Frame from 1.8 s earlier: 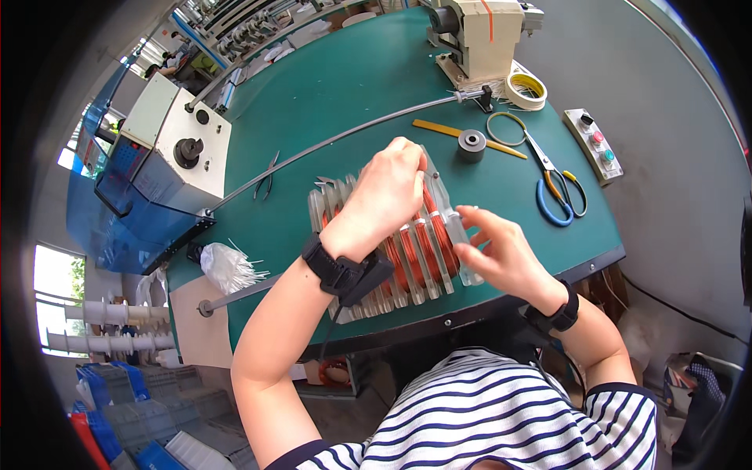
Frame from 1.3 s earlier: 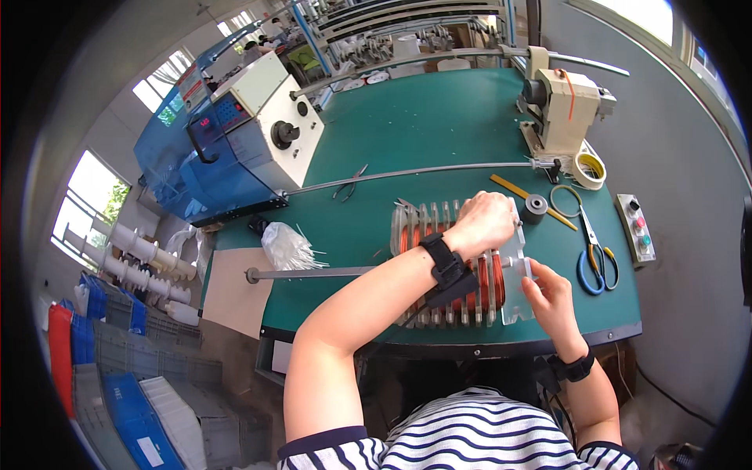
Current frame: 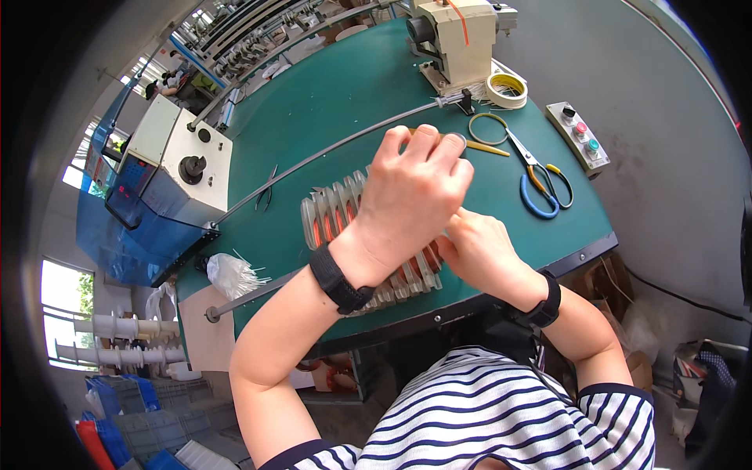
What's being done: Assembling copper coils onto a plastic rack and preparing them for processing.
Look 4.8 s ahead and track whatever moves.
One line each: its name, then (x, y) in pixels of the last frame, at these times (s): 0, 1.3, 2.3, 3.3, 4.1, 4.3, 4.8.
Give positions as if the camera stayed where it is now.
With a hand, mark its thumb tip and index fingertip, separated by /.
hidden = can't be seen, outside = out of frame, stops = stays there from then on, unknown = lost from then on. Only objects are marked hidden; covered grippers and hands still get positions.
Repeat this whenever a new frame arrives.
clear plastic plate rack: (358, 235) (393, 222) (371, 230) (354, 231) (354, 235) (347, 238) (353, 236)
bunch of copper wire coils: (353, 229) (376, 218) (397, 231) (425, 226) (425, 226) (425, 226) (426, 216)
square metal shaft: (288, 280) (312, 272) (286, 282) stops
left hand: (436, 177)/(444, 165) (295, 256)/(297, 275) (432, 232)/(426, 220) (396, 231)/(389, 220) (390, 235)/(381, 220) (383, 238)/(377, 229) (385, 242)/(385, 224)
right hand: (445, 237)/(440, 216) (335, 314)/(344, 290) (577, 205)/(572, 178) (522, 204)/(518, 193) (433, 243)/(433, 209) (486, 212)/(481, 197) (423, 258)/(413, 216)

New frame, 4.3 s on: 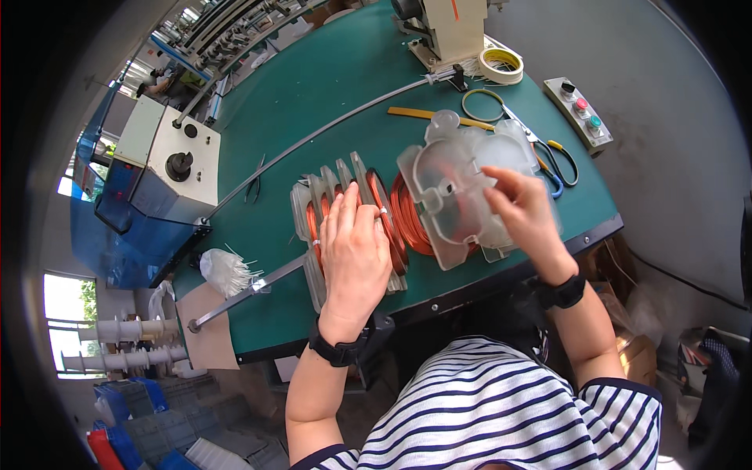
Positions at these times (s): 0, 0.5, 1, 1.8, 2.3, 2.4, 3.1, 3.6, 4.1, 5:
clear plastic plate rack: (341, 226) (345, 224) (338, 230) (333, 231) (328, 229) (326, 222) (316, 227) (523, 164) (511, 163) (499, 226)
bunch of copper wire coils: (421, 214) (421, 199) (418, 211) (418, 211) (418, 211) (418, 211) (418, 211) (424, 210) (372, 155) (366, 149)
left hand: (377, 224)/(371, 214) (379, 229)/(378, 209) (363, 236)/(357, 223) (356, 245)/(347, 224) (349, 243)/(334, 232) (350, 238)/(338, 225) (337, 254)/(342, 233) (467, 253)/(446, 232) (413, 177)/(380, 157) (512, 299)/(490, 234)
right hand: (487, 194)/(481, 178) (420, 245)/(408, 200) (489, 193)/(487, 173) (377, 253)/(374, 216) (435, 218)/(415, 197) (372, 267)/(346, 227) (404, 231)/(396, 195) (578, 172)/(576, 152) (575, 159)/(543, 163) (548, 262)/(516, 278)

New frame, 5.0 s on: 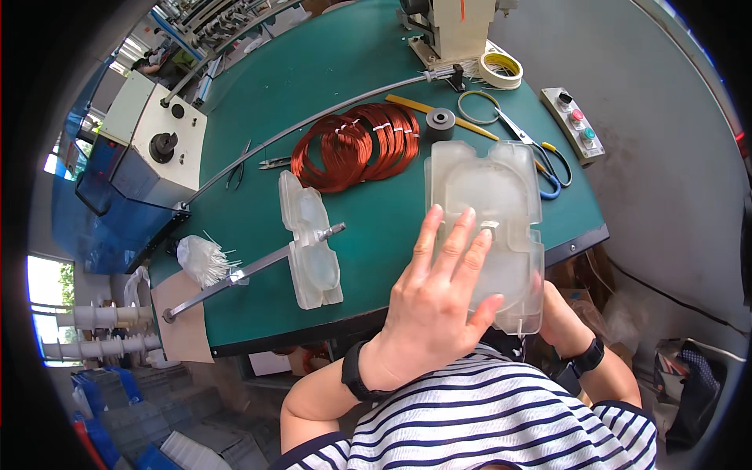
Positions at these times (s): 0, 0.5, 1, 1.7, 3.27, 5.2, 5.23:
clear plastic plate rack: (488, 229) (392, 233) (398, 220) (369, 234) (377, 102) (339, 20) (339, 20)
square metal shaft: (256, 266) (256, 266) (256, 266) (289, 274) (267, 137) (246, 72) (246, 72)
dark metal cylindrical nut: (439, 125) (439, 125) (439, 125) (439, 125) (476, 101) (401, 0) (401, 0)
thin roll of white tape: (478, 107) (478, 107) (478, 107) (478, 107) hidden (424, 101) (411, 103)
left hand: (499, 304)/(481, 236) (386, 328)/(342, 252) (230, 261)/(224, 252) (270, 254)/(282, 269) (279, 144)/(258, 140) (373, 129)/(373, 119) (374, 122)/(374, 114)
right hand: (534, 268)/(500, 282) (455, 304)/(462, 211) (472, 244)/(461, 184) (438, 269)/(432, 207) (473, 125)/(458, 90) (412, 105)/(416, 100) (407, 109)/(412, 102)

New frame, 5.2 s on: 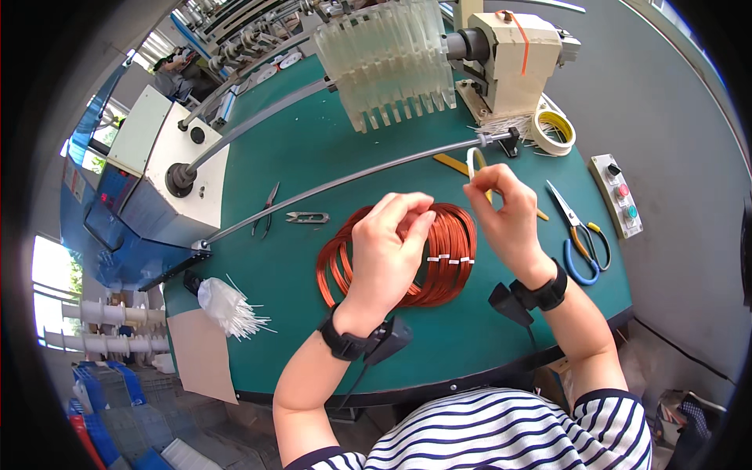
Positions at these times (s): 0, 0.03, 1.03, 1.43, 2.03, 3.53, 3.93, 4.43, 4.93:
thin roll of white tape: (478, 174) (463, 175) (378, 199) (371, 168) (465, 95) (487, 139) (478, 155) (531, 201) (579, 252)
left hand: (427, 216)/(428, 203) (430, 209)/(430, 197) (325, 36)/(321, 34) (345, 74)/(318, 43) (345, 80)/(326, 51) (469, 123)/(476, 127) (467, 117)/(470, 121) (451, 138)/(457, 140) (470, 156)/(471, 160)
right hand: (470, 187)/(476, 183) (465, 192)/(472, 187) (389, 227)/(382, 227) (389, 177)/(383, 185) (484, 85)/(482, 88) (463, 98)/(465, 65) (458, 102)/(467, 62) (458, 113)/(464, 68) (488, 145)/(496, 113)

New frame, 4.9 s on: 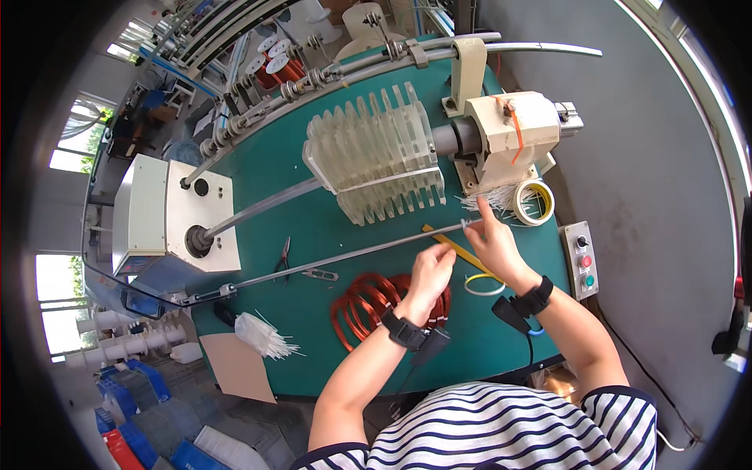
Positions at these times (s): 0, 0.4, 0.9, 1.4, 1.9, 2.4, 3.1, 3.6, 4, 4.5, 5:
flat yellow stick: (461, 251) (461, 251) (461, 251) (461, 251) (461, 251) (469, 266) (358, 70) outside outside outside (481, 23)
blue transparent safety cover: (129, 294) (129, 294) (129, 294) (129, 294) (129, 294) (129, 294) (129, 294) (145, 312) (153, 311) (172, 298) (173, 213)
left hand: (451, 244)/(454, 240) (382, 46)/(383, 43) (432, 180)/(433, 177) (371, 149)/(358, 133) (436, 216)/(436, 211) (458, 267)/(464, 261) (268, 251)/(249, 232) (131, 328)/(134, 337) (136, 333)/(143, 328) (160, 353)/(161, 342) (221, 320)/(237, 297)
right hand: (468, 230)/(481, 196) (470, 235)/(469, 218) (438, 127)/(427, 135) (446, 144)/(448, 153) (468, 159)/(473, 169) (512, 208)/(509, 202) (466, 3)/(435, 34) outside outside outside (565, 35)/(552, 37)

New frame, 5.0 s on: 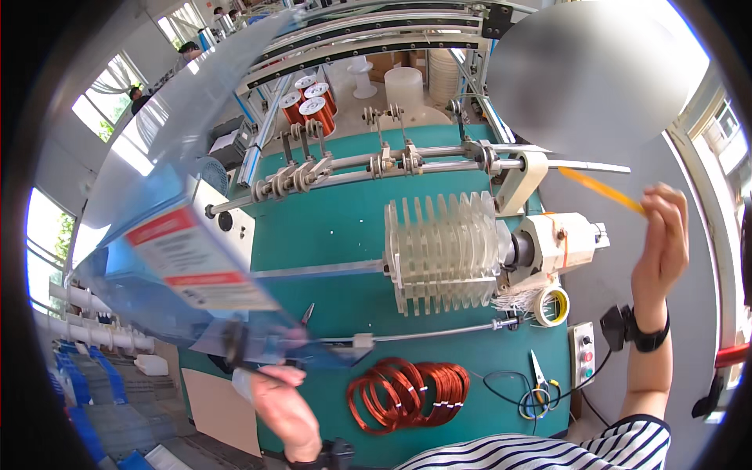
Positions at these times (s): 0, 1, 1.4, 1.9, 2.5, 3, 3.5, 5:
bunch of copper wire coils: (408, 395) (408, 395) (408, 395) (408, 395) (408, 395) (408, 395) (408, 395) (432, 436)
flat yellow stick: (611, 194) (607, 347) (602, 368) (528, 432) (508, 414) stops
blue transparent safety cover: (194, 247) (318, 232) stops
left hand: (261, 401)/(276, 375) outside unknown
right hand: (649, 206)/(638, 203) (593, 338)/(595, 336) (601, 349)/(602, 344) (559, 375)/(555, 367) (546, 424)/(548, 421) (535, 406)/(537, 406) (505, 400)/(512, 392) (470, 429)/(468, 414)

